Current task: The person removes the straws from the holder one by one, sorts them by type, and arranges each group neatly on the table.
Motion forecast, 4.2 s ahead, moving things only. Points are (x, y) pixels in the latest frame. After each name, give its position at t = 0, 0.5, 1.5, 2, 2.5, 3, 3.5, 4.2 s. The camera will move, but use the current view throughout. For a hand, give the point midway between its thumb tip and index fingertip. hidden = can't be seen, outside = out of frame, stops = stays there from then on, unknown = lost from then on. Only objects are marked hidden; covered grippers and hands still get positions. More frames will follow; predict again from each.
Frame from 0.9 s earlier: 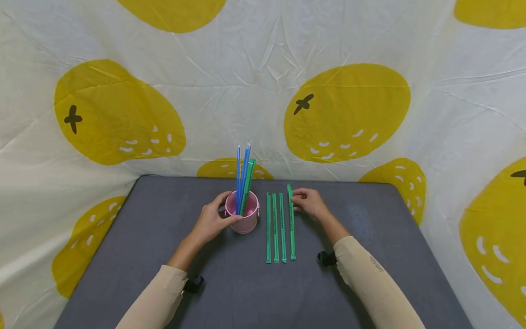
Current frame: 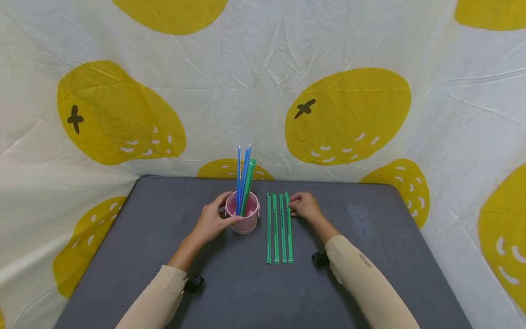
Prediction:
right hand: (295, 204) (294, 205) (288, 193) (271, 182) (258, 175) (256, 177) (260, 171) (267, 163)

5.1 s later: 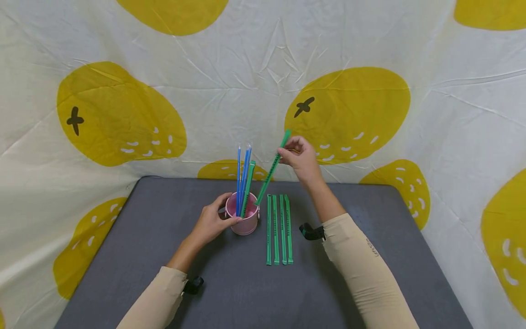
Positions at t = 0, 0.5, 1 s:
green wrapped straw: (273, 167) (285, 169) (297, 185)
right hand: (286, 147) (297, 146) (306, 161)

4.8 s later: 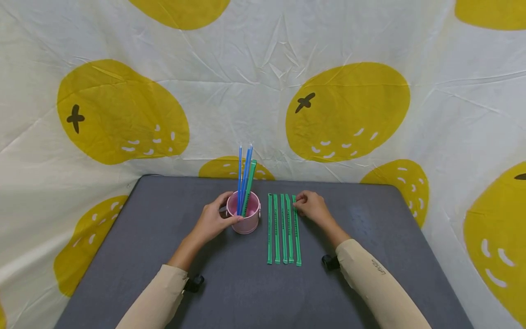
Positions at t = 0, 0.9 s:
right hand: (300, 203) (268, 178)

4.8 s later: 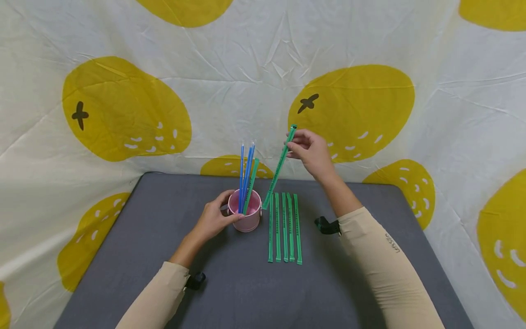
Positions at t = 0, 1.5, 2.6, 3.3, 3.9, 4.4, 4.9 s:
green wrapped straw: (279, 167) (314, 219) (307, 232) (307, 232) (306, 233) (306, 246) (306, 246)
right hand: (293, 140) (318, 189) (311, 204) (310, 206) (311, 204) (297, 190) (275, 180)

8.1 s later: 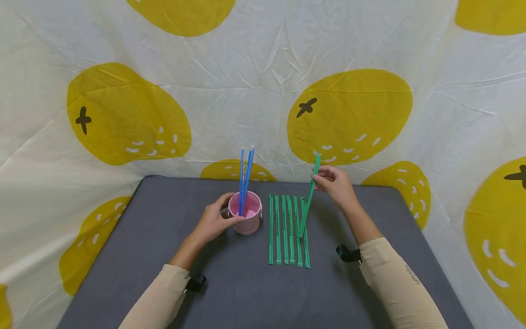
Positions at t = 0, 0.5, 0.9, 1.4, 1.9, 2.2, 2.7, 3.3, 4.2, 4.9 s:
green wrapped straw: (310, 196) (315, 214) (314, 224) (312, 229) (313, 231) (311, 230) (311, 230) (315, 244) stops
right hand: (319, 174) (323, 191) (320, 201) (316, 206) (314, 209) (315, 210) (315, 210) (311, 196) (261, 173) (253, 170)

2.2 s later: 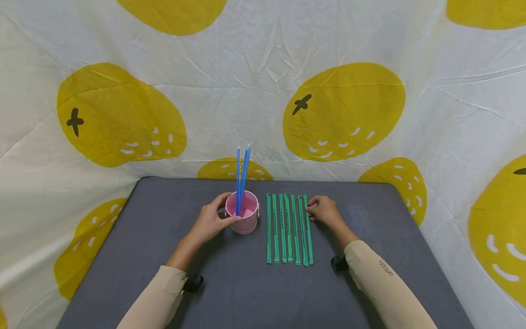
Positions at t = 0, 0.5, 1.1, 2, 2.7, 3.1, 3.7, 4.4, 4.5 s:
green wrapped straw: (308, 229) (308, 230) (312, 245) stops
blue wrapped straw: (245, 181) (245, 181) (245, 181) (245, 181) (245, 179) (248, 177) (251, 174) (262, 162) (265, 158)
right hand: (312, 208) (313, 208) (308, 194) (258, 172) (249, 169) (253, 166) (257, 162) (269, 146) (273, 142)

